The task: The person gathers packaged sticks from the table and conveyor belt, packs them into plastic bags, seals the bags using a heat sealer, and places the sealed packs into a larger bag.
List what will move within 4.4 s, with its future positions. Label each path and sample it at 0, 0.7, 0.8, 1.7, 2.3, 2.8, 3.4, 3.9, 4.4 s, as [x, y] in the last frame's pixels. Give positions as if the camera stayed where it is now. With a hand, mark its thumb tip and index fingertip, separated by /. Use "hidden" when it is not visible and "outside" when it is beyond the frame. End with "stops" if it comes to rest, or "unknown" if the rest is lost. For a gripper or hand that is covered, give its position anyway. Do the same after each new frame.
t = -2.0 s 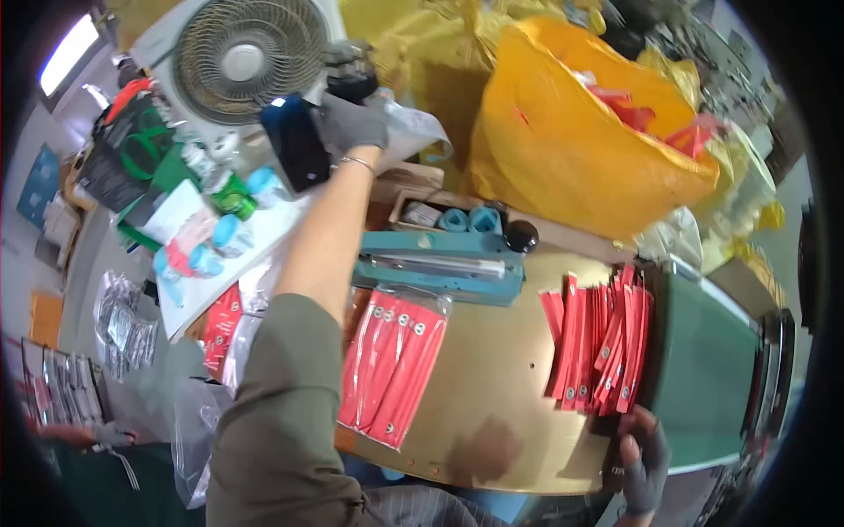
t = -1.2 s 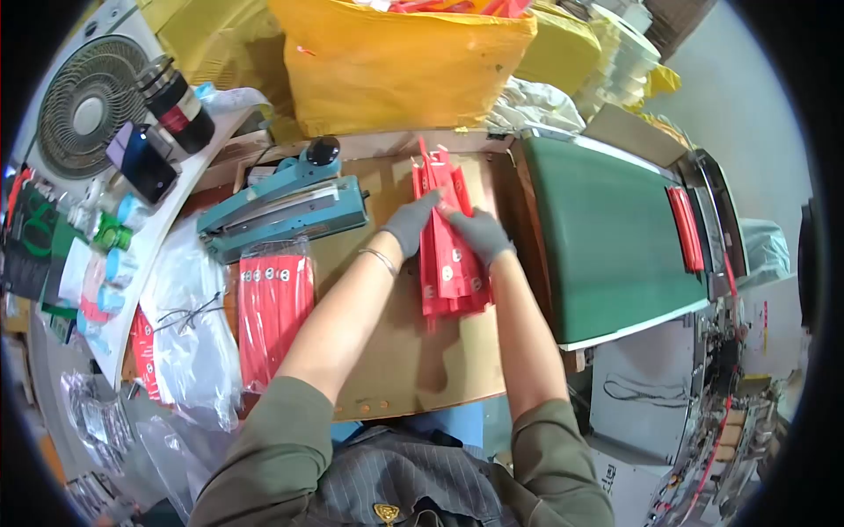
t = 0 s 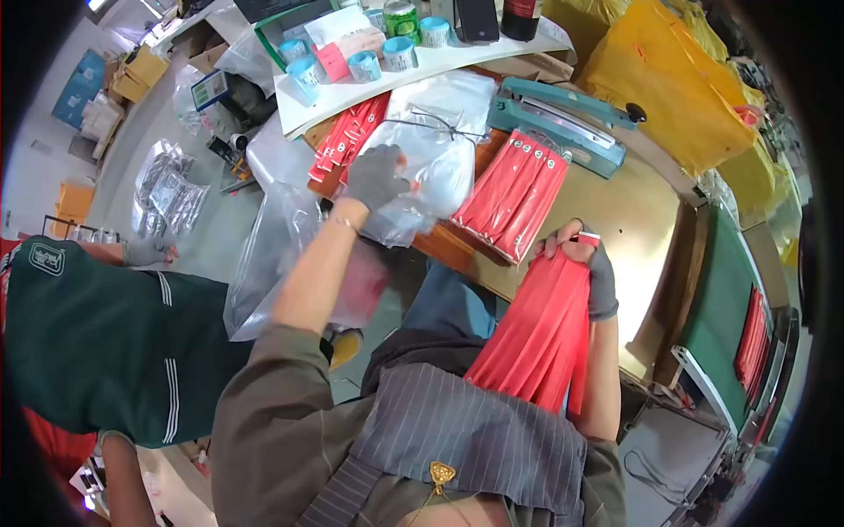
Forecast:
bunch of red wrapped sticks: [543, 329] [573, 360] [561, 358] [688, 249] [669, 268] [624, 226] [666, 193] [564, 196] [558, 173]
small clear plastic bag: [415, 191] [590, 237] [606, 239] [684, 256] [670, 266] [629, 219] [669, 181] [569, 187] [559, 168]
left hand: [416, 170]/[405, 164] [598, 179]/[584, 195] [656, 307]/[636, 291] [675, 184]/[667, 173] [716, 224]/[711, 229] [644, 159]/[647, 170] [687, 152]/[670, 99] [578, 169]/[570, 165] [561, 146]/[552, 151]
right hand: [572, 246]/[565, 240] [621, 288]/[607, 236] [610, 270]/[607, 240] [736, 266]/[733, 257] [682, 252]/[699, 242] [654, 243]/[671, 233] [684, 187]/[690, 187] [620, 79]/[634, 86] [620, 116]/[623, 124]

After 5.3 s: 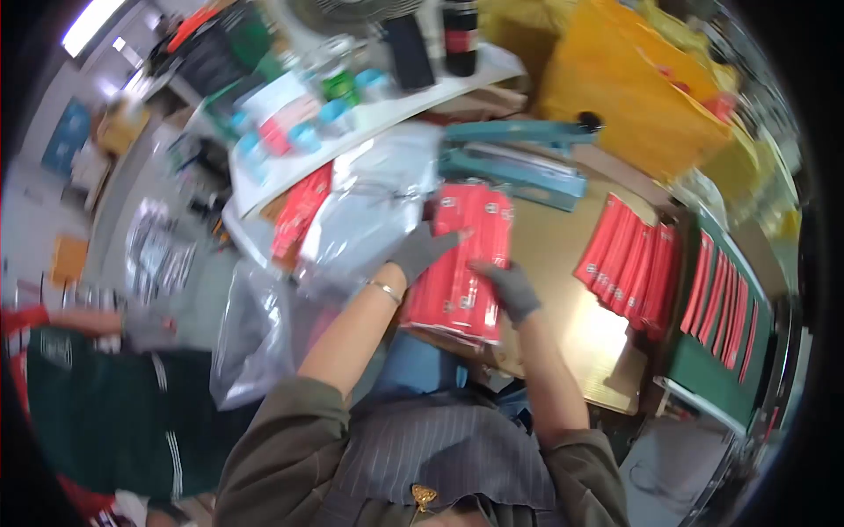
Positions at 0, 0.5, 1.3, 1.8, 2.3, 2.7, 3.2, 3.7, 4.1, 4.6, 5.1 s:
sealed pack of red sticks: [429, 283] [241, 284] [317, 363] hidden hidden hidden hidden hidden hidden hidden hidden
bunch of red wrapped sticks: [468, 263] [175, 316] [299, 359] [269, 367] hidden hidden hidden hidden hidden hidden hidden
small clear plastic bag: [468, 260] [173, 313] [299, 359] [269, 367] hidden hidden hidden hidden hidden hidden hidden
bunch of red wrapped sticks: [629, 263] [629, 263] [629, 263] [629, 263] [628, 260] [628, 265] [612, 258] [484, 397] [461, 398] [504, 413] [502, 400]
small clear plastic bag: hidden hidden hidden hidden hidden hidden hidden hidden [361, 240] [476, 278] [504, 360]
large translucent plastic bag: [264, 336] [238, 365] [270, 351] [256, 353] [270, 350] stops
left hand: [469, 236]/[457, 231] [222, 362]/[203, 348] [305, 414]/[302, 407] [274, 385]/[264, 371] [557, 290]/[554, 267] [626, 243]/[606, 232] [600, 296]/[602, 233] [492, 371]/[524, 357] [352, 225]/[346, 228] [439, 243]/[442, 265] [493, 426]/[462, 422]
right hand: [478, 263]/[478, 258] [197, 309]/[192, 274] [308, 366]/[286, 357] [268, 327]/[246, 290] [640, 253]/[669, 256] [651, 240]/[665, 260] [611, 293]/[623, 238] [501, 329]/[483, 292] [476, 313]/[459, 303] [561, 341]/[537, 312] [541, 413]/[514, 392]

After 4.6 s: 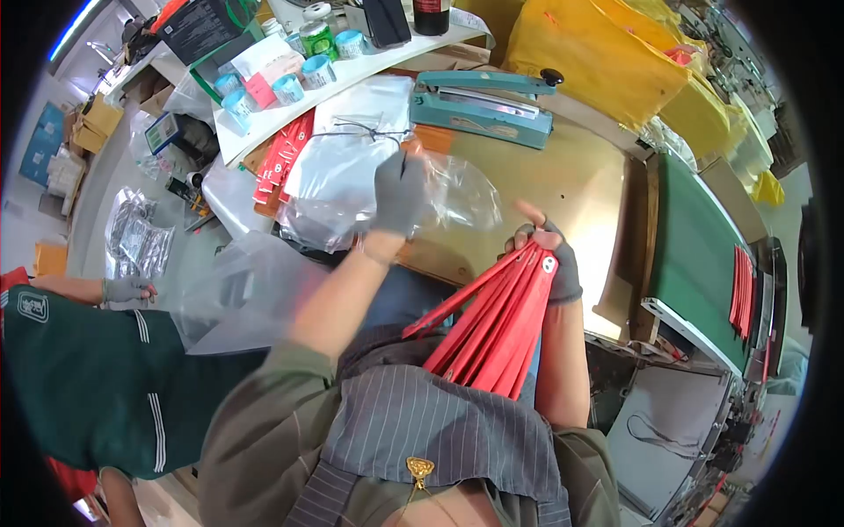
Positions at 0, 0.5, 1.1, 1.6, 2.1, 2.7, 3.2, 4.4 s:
bunch of red wrapped sticks: [498, 323] [494, 315] [599, 180] [585, 183] [496, 201] [468, 156] [461, 159] [448, 170]
small clear plastic bag: [455, 191] [490, 274] [594, 189] [593, 183] [499, 196] [468, 154] [461, 155] [448, 167]
left hand: [418, 153]/[422, 175] [488, 337]/[456, 336] [555, 120]/[538, 125] [583, 137]/[583, 140] [505, 174]/[502, 170] [466, 128]/[466, 128] [463, 128]/[461, 129] outside
right hand: [544, 233]/[517, 211] [537, 313]/[505, 300] [657, 175]/[657, 172] [662, 169]/[688, 136] [570, 88]/[579, 97] [538, 84]/[544, 91] [545, 100]/[565, 90] [500, 203]/[531, 181]

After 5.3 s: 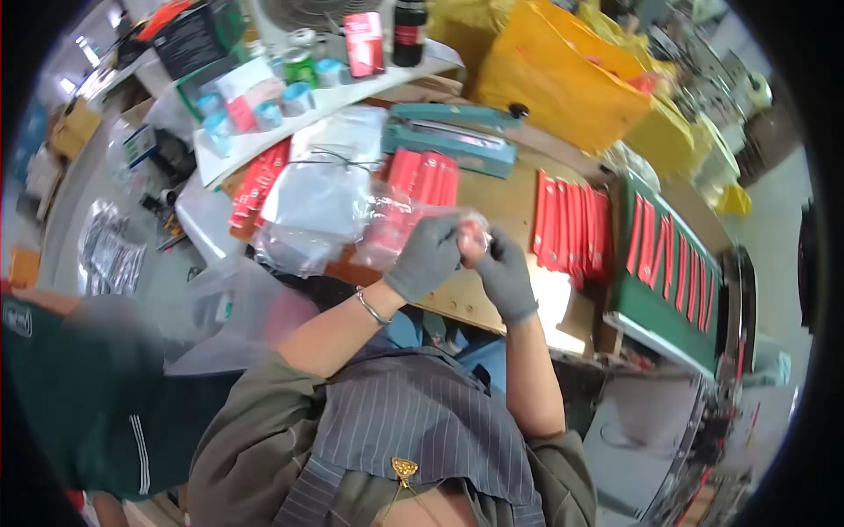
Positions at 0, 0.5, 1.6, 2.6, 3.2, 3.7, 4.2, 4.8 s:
bunch of red wrapped sticks: [571, 231] [571, 231] [567, 227] [543, 217] [478, 327] [446, 357] [511, 278] [476, 227]
small clear plastic bag: [409, 224] [537, 280] [507, 203] [507, 203] [486, 220] [465, 237] [526, 246] [480, 195]
single red wrapped stick: hidden hidden hidden hidden [548, 343] [516, 379] [506, 405] [506, 405]
left hand: [472, 230]/[480, 230] [503, 219]/[502, 235] [568, 204]/[540, 188] [538, 238]/[543, 170] [502, 286]/[524, 274] [490, 296]/[499, 276] [504, 293]/[472, 292] [462, 228]/[450, 224]
right hand: [465, 243]/[463, 238] [620, 265]/[598, 269] [588, 204]/[611, 198] [552, 220]/[574, 177] [511, 236]/[516, 189] [482, 240]/[475, 224] [545, 290]/[508, 273] [488, 319]/[511, 302]

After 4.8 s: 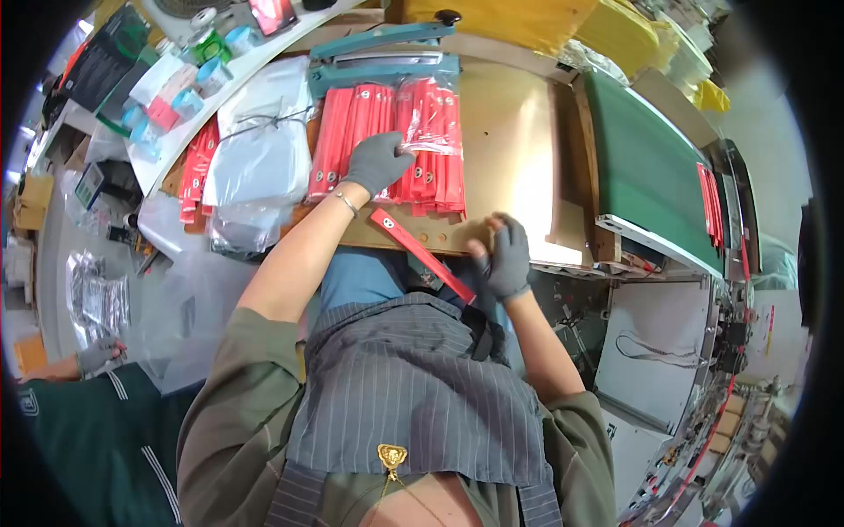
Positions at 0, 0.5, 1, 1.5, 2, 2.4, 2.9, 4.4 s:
bunch of red wrapped sticks: [351, 136] [351, 136] [351, 136] [351, 136] [351, 136] [351, 136] [351, 136] [262, 187]
small clear plastic bag: [351, 133] [351, 133] [351, 133] [351, 133] [351, 133] [351, 133] [351, 133] [262, 187]
bunch of red wrapped sticks: [430, 148] [425, 151] [433, 199] [491, 122] [500, 132] [433, 86] [382, 108] [252, 169]
small clear plastic bag: [430, 116] [429, 117] [441, 185] [492, 118] [499, 130] [449, 105] [393, 127] [298, 148]
single red wrapped stick: [422, 256] [358, 277] hidden hidden hidden hidden hidden hidden
teal heat sealer: [385, 61] [385, 61] [385, 61] [385, 61] [385, 61] [385, 61] [375, 47] [388, 63]
left hand: [412, 151]/[398, 150] [405, 159]/[392, 159] [425, 139]/[413, 131] [441, 62]/[444, 76] [471, 59]/[469, 73] [439, 75]/[434, 31] [375, 73]/[381, 82] [229, 193]/[212, 166]
right hand: [464, 244]/[486, 220] [387, 274]/[378, 260] [453, 137]/[459, 126] [567, 85]/[565, 85] [587, 89]/[587, 87] [493, 23]/[500, 46] outside [300, 201]/[296, 156]

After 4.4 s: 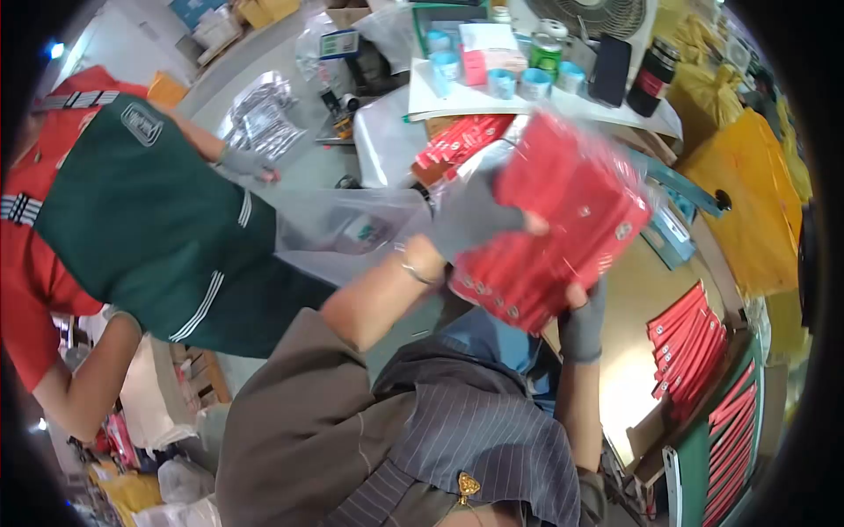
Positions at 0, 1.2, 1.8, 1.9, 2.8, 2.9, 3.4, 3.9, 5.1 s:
bunch of red wrapped sticks: [541, 231] [336, 212] [378, 256] [390, 250] hidden hidden hidden hidden hidden
small clear plastic bag: [541, 231] [335, 211] [377, 255] [390, 249] hidden hidden hidden hidden hidden
bunch of red wrapped sticks: [561, 221] [360, 230] [386, 257] [397, 251] hidden hidden hidden hidden hidden
small clear plastic bag: [563, 215] [361, 228] [386, 257] [397, 251] hidden hidden hidden hidden hidden
bunch of red wrapped sticks: [686, 345] [686, 345] [686, 345] [686, 345] [686, 345] [686, 345] [689, 334] [670, 317] [560, 368]
large translucent plastic bag: [350, 235] [351, 265] [359, 243] [366, 239] [378, 224] stops
left hand: [539, 224]/[530, 180] [338, 245]/[322, 225] [386, 256]/[389, 240] [399, 250]/[400, 235] [651, 299]/[650, 292] [656, 309]/[656, 298] [674, 314]/[683, 292] [705, 304]/[691, 316] [510, 199]/[504, 184]
right hand: [573, 283]/[584, 240] [399, 247]/[411, 237] [434, 225]/[435, 234] [436, 220]/[444, 227] [737, 416]/[743, 418] [739, 439]/[740, 448] [719, 344]/[726, 350] [695, 310]/[685, 311] [626, 306]/[614, 298]

